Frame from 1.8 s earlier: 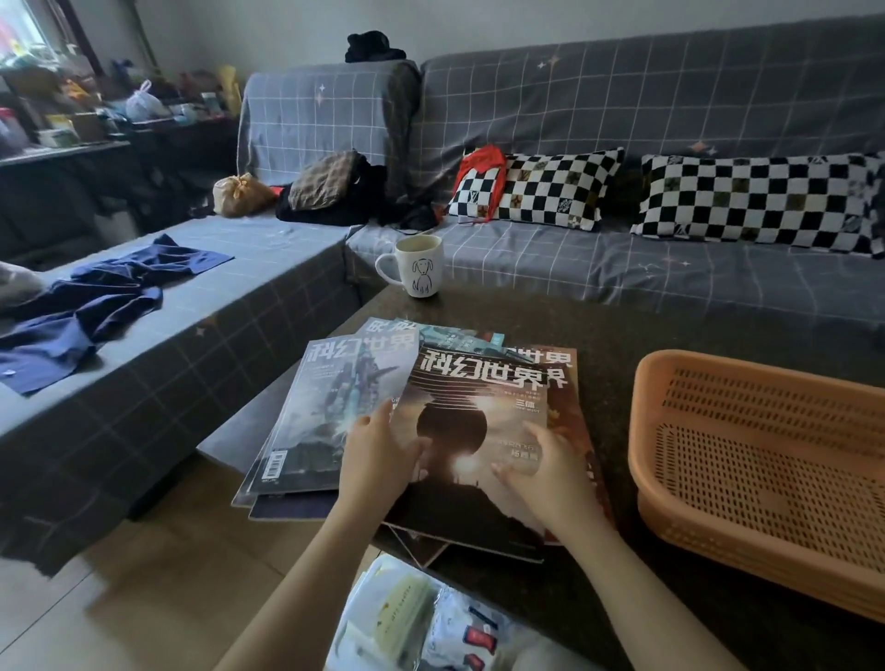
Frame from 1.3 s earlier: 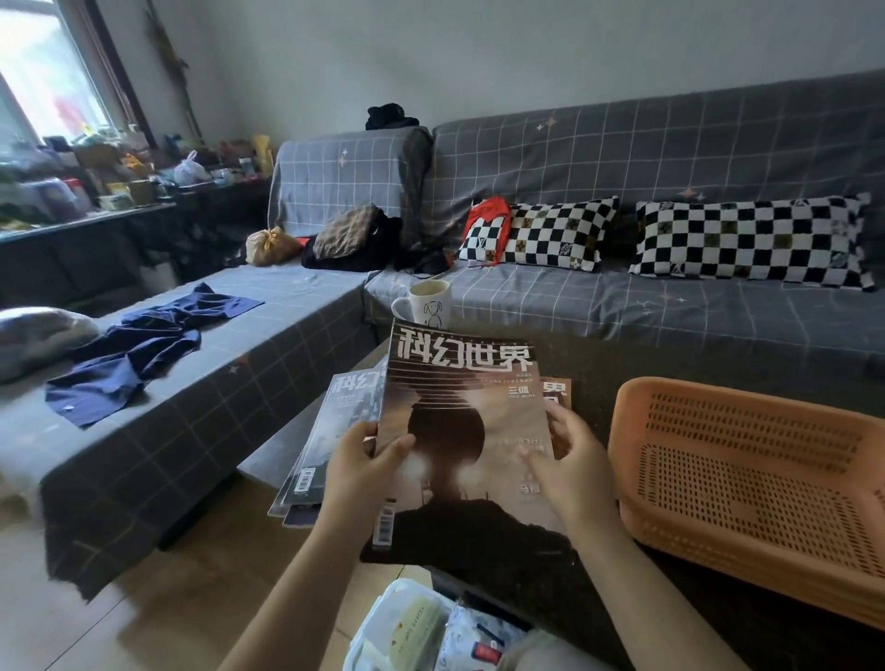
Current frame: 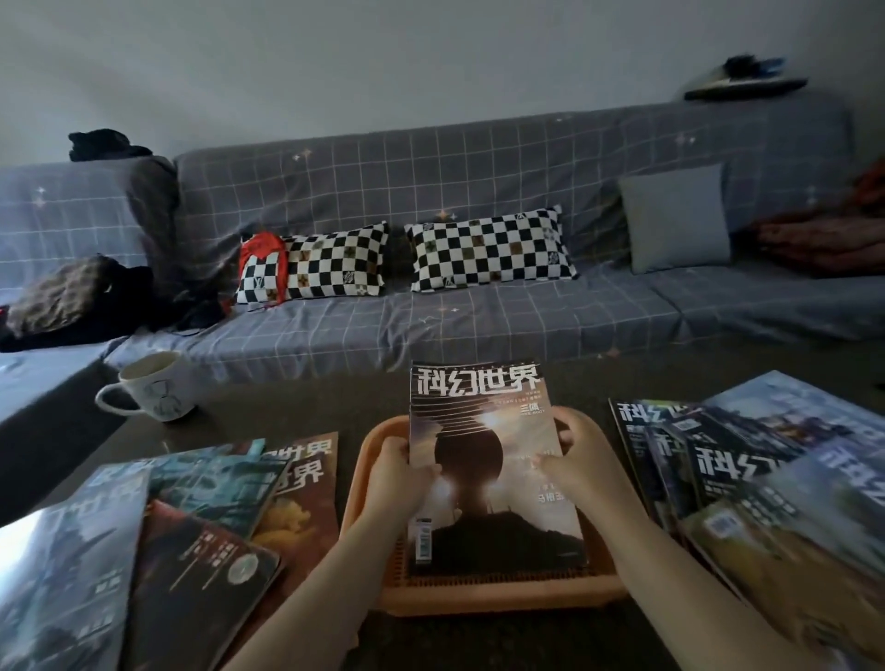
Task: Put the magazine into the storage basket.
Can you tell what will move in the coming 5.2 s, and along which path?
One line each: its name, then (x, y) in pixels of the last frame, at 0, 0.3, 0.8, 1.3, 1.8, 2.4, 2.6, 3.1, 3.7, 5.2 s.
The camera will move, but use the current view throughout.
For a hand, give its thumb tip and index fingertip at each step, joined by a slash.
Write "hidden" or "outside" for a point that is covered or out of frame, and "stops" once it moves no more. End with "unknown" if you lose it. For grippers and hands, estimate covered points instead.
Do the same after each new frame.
magazine with blue and ochre desert cover: (809, 546) (809, 546) (809, 546) (809, 546) outside (878, 598) (863, 559) (643, 460) (497, 466) (483, 472)
left hand: (439, 462)/(422, 451) (435, 473)/(415, 469) (434, 478)/(411, 465) (523, 473)/(513, 441) (783, 545)/(762, 502) (797, 553)/(765, 533) (790, 531)/(765, 517) (565, 470)/(553, 463) (445, 480)/(427, 475) (526, 489)/(504, 454)
right hand: (533, 455)/(544, 404) (528, 470)/(542, 416) (525, 476)/(548, 416) (590, 481)/(605, 443) (868, 592)/(880, 565) outside outside (704, 502)/(750, 477) (540, 463)/(564, 435) (563, 478)/(581, 449)

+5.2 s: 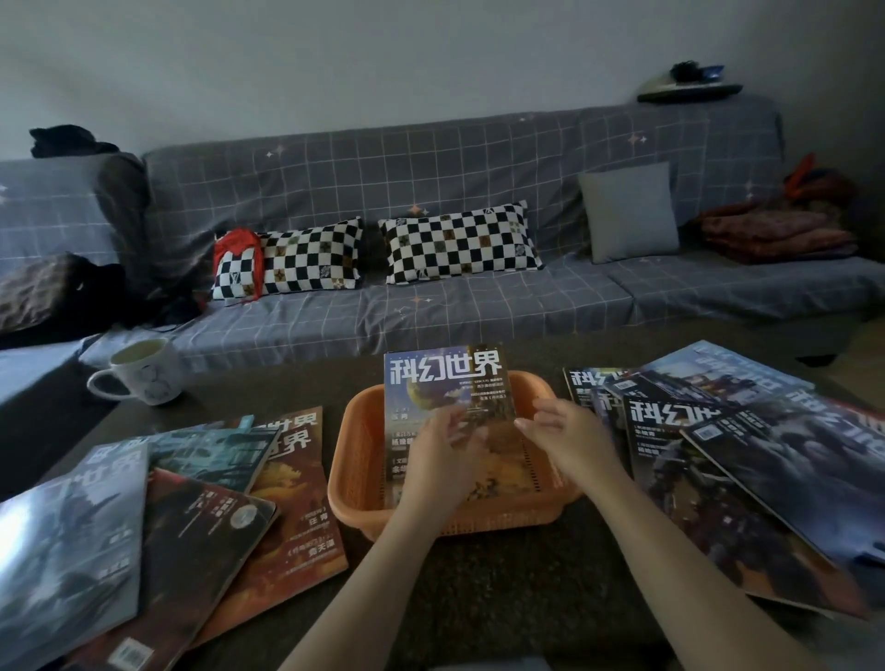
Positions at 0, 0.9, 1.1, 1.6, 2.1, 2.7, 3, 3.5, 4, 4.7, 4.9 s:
magazine with gray figures cover: (802, 468) (828, 463) (829, 462) (802, 502) (752, 441) (499, 399) (459, 416) (451, 424) stops
magazine with armored robot cover: (712, 505) (712, 505) (712, 505) (712, 505) (712, 505) (712, 505) (712, 505) (712, 505) (712, 505) (712, 505) (724, 489)
left hand: (485, 425)/(467, 401) (724, 446)/(692, 424) (725, 434)/(698, 416) (741, 486)/(719, 493) (667, 432)/(657, 427) (454, 427)/(433, 404) (423, 444)/(403, 427) (408, 451)/(390, 435) (414, 439)/(408, 445) (638, 464)/(635, 442) (689, 500)/(679, 474)
right hand: (515, 417)/(531, 397) (797, 513)/(839, 505) (798, 511)/(854, 502) (825, 550)/(871, 553) (799, 493)/(838, 478) (546, 425)/(572, 401) (498, 428)/(519, 404) (496, 442)/(518, 421) (493, 432)/(516, 416) (679, 456)/(683, 446) (752, 504)/(756, 500)

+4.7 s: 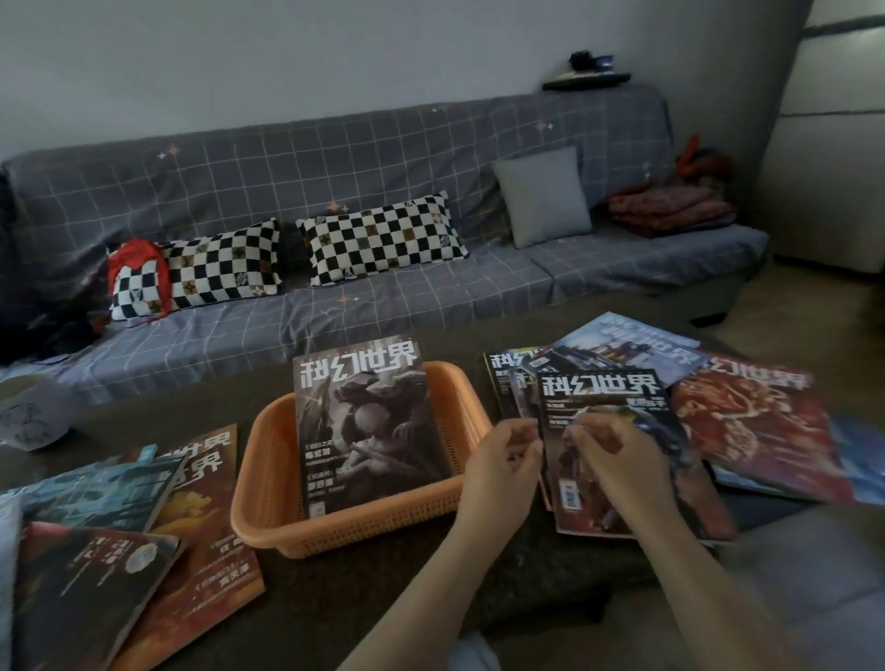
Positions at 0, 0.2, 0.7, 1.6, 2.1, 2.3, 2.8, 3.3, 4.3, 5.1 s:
magazine with armored robot cover: (622, 450) (615, 448) (621, 470) (413, 403) (372, 419) (372, 423) (372, 426) (367, 406) stops
magazine with pale blue rocket tower cover: (618, 353) (618, 353) (618, 353) (618, 353) (618, 353) (618, 353) (618, 353) (618, 353) (616, 366) (582, 356)
left hand: (537, 437)/(534, 415) (587, 462)/(580, 440) (584, 469)/(578, 458) (360, 424)/(360, 414) (329, 440)/(315, 429) (333, 452)/(309, 428) (323, 445)/(326, 451) (356, 412)/(333, 384) (573, 364)/(553, 353) (530, 351)/(519, 351)
right hand: (574, 423)/(580, 413) (641, 457)/(646, 453) (672, 494)/(686, 501) (460, 408)/(483, 393) (411, 415)/(429, 401) (411, 431)/(429, 409) (414, 430)/(424, 438) (416, 404)/(438, 381) (605, 388)/(645, 386) (615, 383)/(641, 375)

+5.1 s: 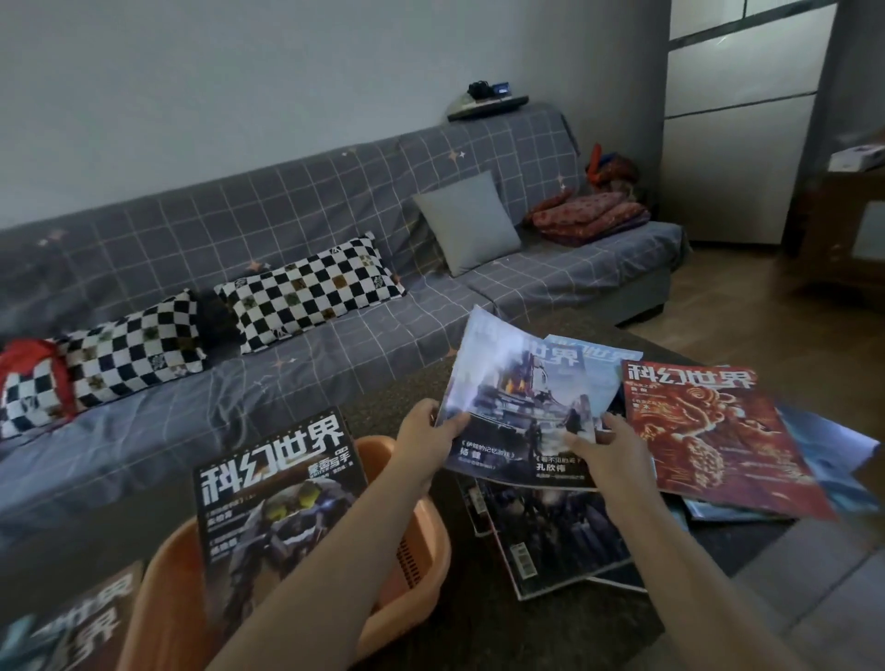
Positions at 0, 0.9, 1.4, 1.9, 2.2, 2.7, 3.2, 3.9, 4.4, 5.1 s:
magazine with pale blue rocket tower cover: (523, 404) (291, 507) (293, 533) (303, 532) (304, 528) (299, 531) (278, 534) stops
magazine with dark purple battle cover: (550, 523) (550, 523) (550, 523) (550, 523) (550, 523) (550, 523) (550, 523) (543, 486) (559, 485) (342, 486)
left hand: (466, 411)/(454, 411) (225, 589)/(193, 552) (228, 608)/(206, 567) (217, 600)/(233, 573) (217, 602)/(230, 570) (244, 588)/(221, 564) (402, 515)/(393, 478) (526, 523)/(493, 489) (523, 530)/(501, 499) (275, 554)/(261, 532)
right hand: (562, 430)/(589, 412) (346, 515)/(364, 466) (349, 540)/(364, 507) (350, 527)/(359, 519) (346, 533)/(358, 524) (337, 535)/(352, 523) (455, 479)/(462, 452) (584, 498)/(610, 476) (589, 527)/(622, 503) (394, 504)/(432, 455)

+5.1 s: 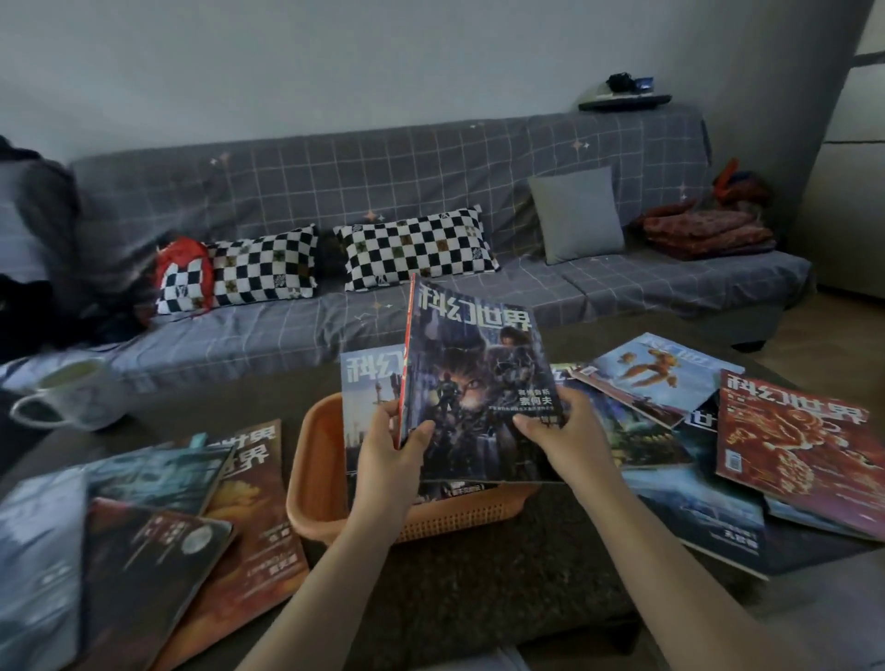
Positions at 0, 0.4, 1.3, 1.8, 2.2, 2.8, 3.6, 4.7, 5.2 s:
magazine with dark purple battle cover: (477, 387) (419, 402) (414, 425) (415, 421) (406, 422) (406, 422) (406, 422) (406, 422) hidden
red magazine with lion dance cover: (805, 445) (805, 445) (805, 445) (805, 445) (805, 445) (805, 445) (775, 464) (482, 365) (413, 406)
left hand: (426, 418)/(416, 401) (370, 433)/(357, 419) (366, 446)/(374, 446) (372, 435)/(355, 410) (517, 422)/(506, 389) (702, 448)/(687, 435) (731, 492)/(714, 481) (425, 416)/(421, 384) (376, 436)/(357, 419)
right hand: (516, 412)/(547, 387) (453, 424)/(474, 394) (451, 438)/(459, 431) (454, 431)/(476, 405) (568, 417)/(573, 393) (774, 479)/(786, 467) (810, 518)/outside (520, 413)/(541, 382) (449, 436)/(463, 413)

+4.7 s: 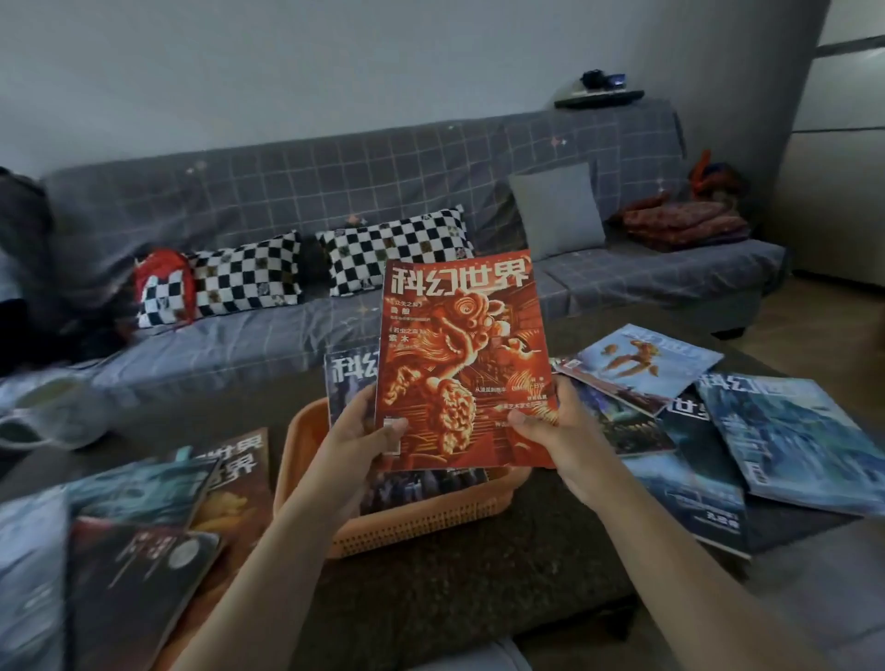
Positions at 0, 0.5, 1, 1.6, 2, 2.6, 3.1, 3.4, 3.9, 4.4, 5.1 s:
red magazine with lion dance cover: (463, 362) (399, 408) (397, 420) stops
magazine with glowing green forest cover: (619, 419) (619, 419) (619, 419) (619, 419) (619, 419) (619, 419) (583, 409) (583, 409) (590, 398) (558, 409) (411, 373)
left hand: (407, 415)/(402, 384) (362, 439)/(342, 423) (338, 439)/(332, 442) (354, 439)/(352, 437) (382, 423)/(360, 390) (574, 424)/(554, 399) (573, 427)/(545, 427) (576, 422)/(541, 419) (575, 418)/(565, 402) (525, 423)/(521, 413) (366, 417)/(355, 399)
right hand: (502, 408)/(521, 377) (435, 435)/(448, 411) (444, 431)/(462, 422) (440, 430)/(461, 412) (465, 400)/(476, 381) (625, 419)/(632, 414) (634, 430)/(656, 428) (636, 430)/(660, 424) (642, 430)/(663, 443) (605, 444)/(598, 453) (447, 396)/(469, 373)

